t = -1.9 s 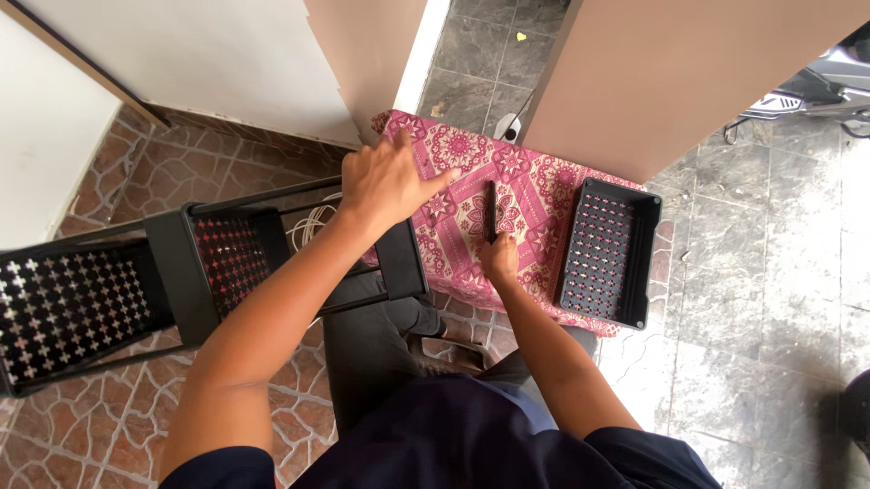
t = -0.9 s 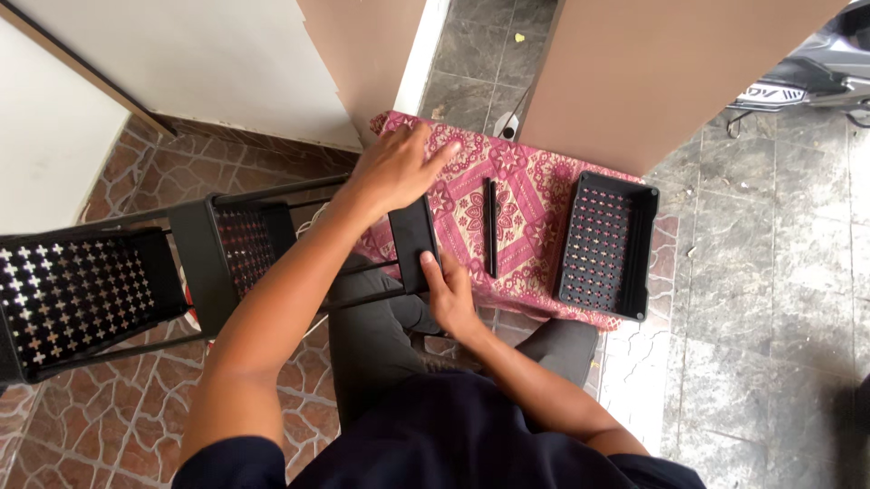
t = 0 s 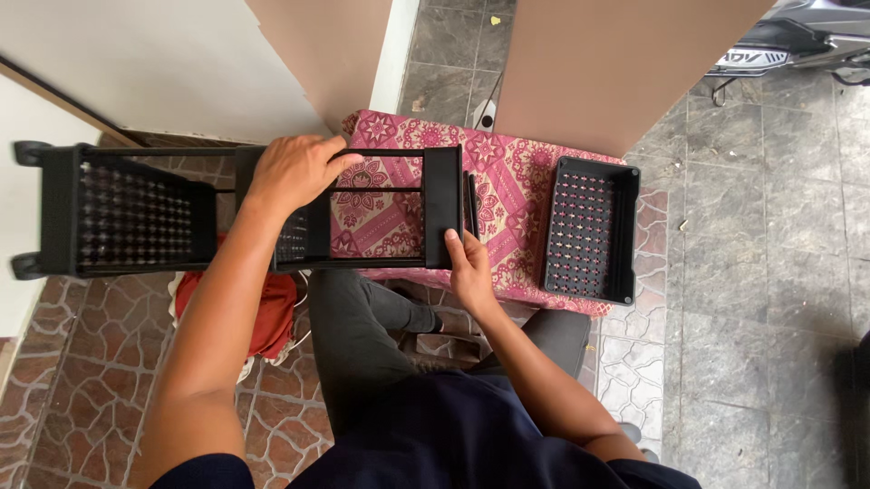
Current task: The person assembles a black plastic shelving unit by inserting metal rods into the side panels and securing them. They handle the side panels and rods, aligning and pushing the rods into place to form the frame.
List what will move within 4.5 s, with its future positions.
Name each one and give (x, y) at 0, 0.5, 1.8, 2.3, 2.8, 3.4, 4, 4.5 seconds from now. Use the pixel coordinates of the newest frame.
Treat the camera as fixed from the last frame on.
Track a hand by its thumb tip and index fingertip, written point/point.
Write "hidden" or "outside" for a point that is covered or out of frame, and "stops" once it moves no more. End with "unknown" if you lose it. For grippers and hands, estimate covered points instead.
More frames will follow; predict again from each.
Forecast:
black three-tier wheeled shelving unit: (269, 212) (290, 192) stops
black metal rod: (468, 215) (468, 215) (480, 214) (498, 173) (501, 172) (502, 174) (504, 175) (565, 231)
black metal rod: (474, 217) (474, 217) (485, 218) (501, 187) (513, 190) (566, 228) (551, 228) (551, 228)
left hand: (359, 158)/(332, 157) (378, 143)/(359, 116) (464, 192)/(466, 174) (480, 173)/(480, 127) (508, 186)/(492, 185) (506, 185)/(491, 190) (511, 183)/(497, 186) (482, 160)/(472, 146)
right hand: (450, 233)/(438, 238) (450, 212)/(443, 217) (474, 232)/(483, 237) (492, 217)/(486, 215) (502, 223)/(493, 210) (564, 246)/(577, 233) (479, 223)/(485, 207) (558, 253)/(566, 249)

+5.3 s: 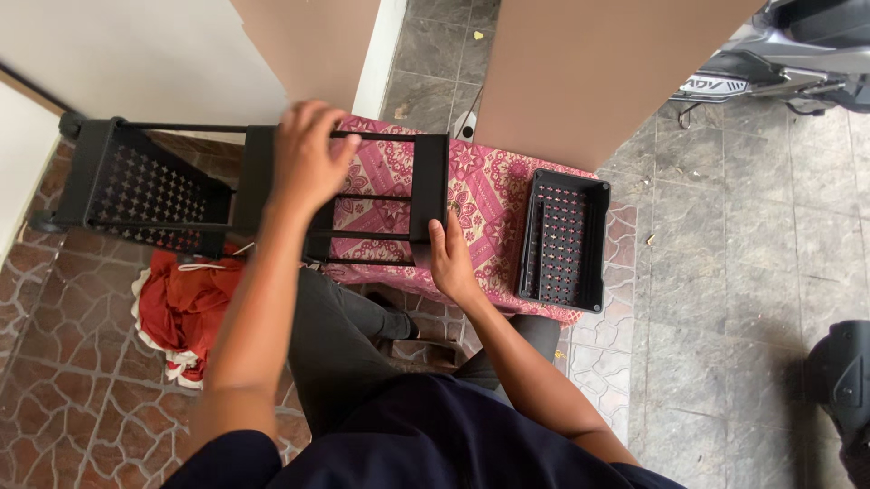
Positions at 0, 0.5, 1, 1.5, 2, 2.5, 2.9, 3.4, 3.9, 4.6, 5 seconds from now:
black three-tier wheeled shelving unit: (279, 193) (291, 192) (273, 217) (200, 282) (193, 352) (216, 314) (241, 269) (301, 224) (325, 207) (332, 220) (302, 236)
left hand: (355, 139)/(338, 115) (290, 187)/(245, 146) (274, 226)/(222, 186) (206, 298)/(123, 271) (273, 286)/(238, 249) (372, 257)/(370, 225) (409, 237)/(410, 212) (454, 207)/(454, 192) (485, 196)/(484, 182) (348, 213)/(279, 173) (303, 244)/(249, 212)
right hand: (435, 224)/(437, 208) (441, 220)/(435, 208) (430, 200)/(430, 222) (391, 236)/(377, 244) (376, 279)/(379, 296) (433, 301)/(416, 291) (451, 296)/(441, 285) (485, 274)/(477, 272) (502, 222)/(527, 207) (492, 217)/(513, 207) (460, 214)/(468, 196)

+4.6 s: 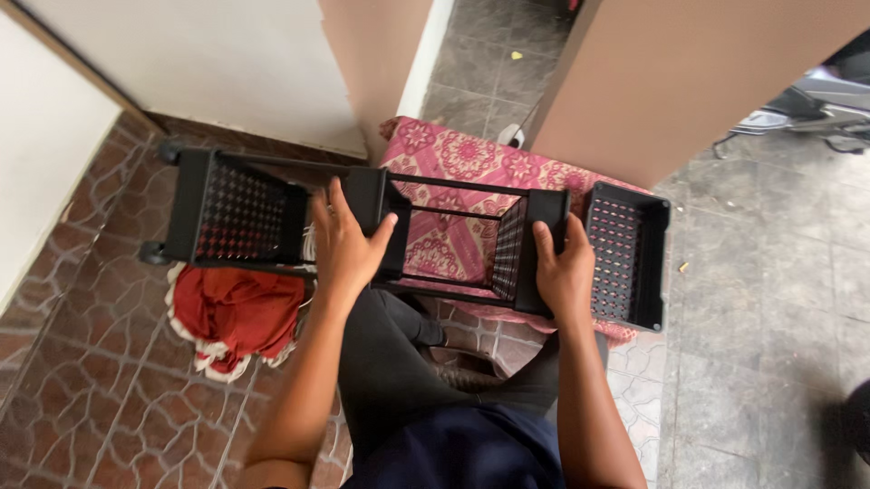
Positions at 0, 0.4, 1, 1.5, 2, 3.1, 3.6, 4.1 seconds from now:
black three-tier wheeled shelving unit: (371, 225) (339, 244) (222, 367) (219, 416) (225, 338) (212, 330) (225, 354) (226, 377)
left hand: (395, 217)/(333, 176) (353, 245)/(304, 212) (244, 353)/(146, 351) (361, 275)/(345, 243) (407, 259)/(408, 232) (380, 236)/(375, 218) (367, 234)/(362, 218) (359, 246)/(350, 228)
right hand: (537, 223)/(554, 215) (508, 218)/(515, 203) (403, 249)/(403, 227) (395, 270)/(396, 241) (440, 279)/(449, 253) (408, 249)/(424, 223) (377, 259)/(397, 197) (368, 266)/(375, 208)

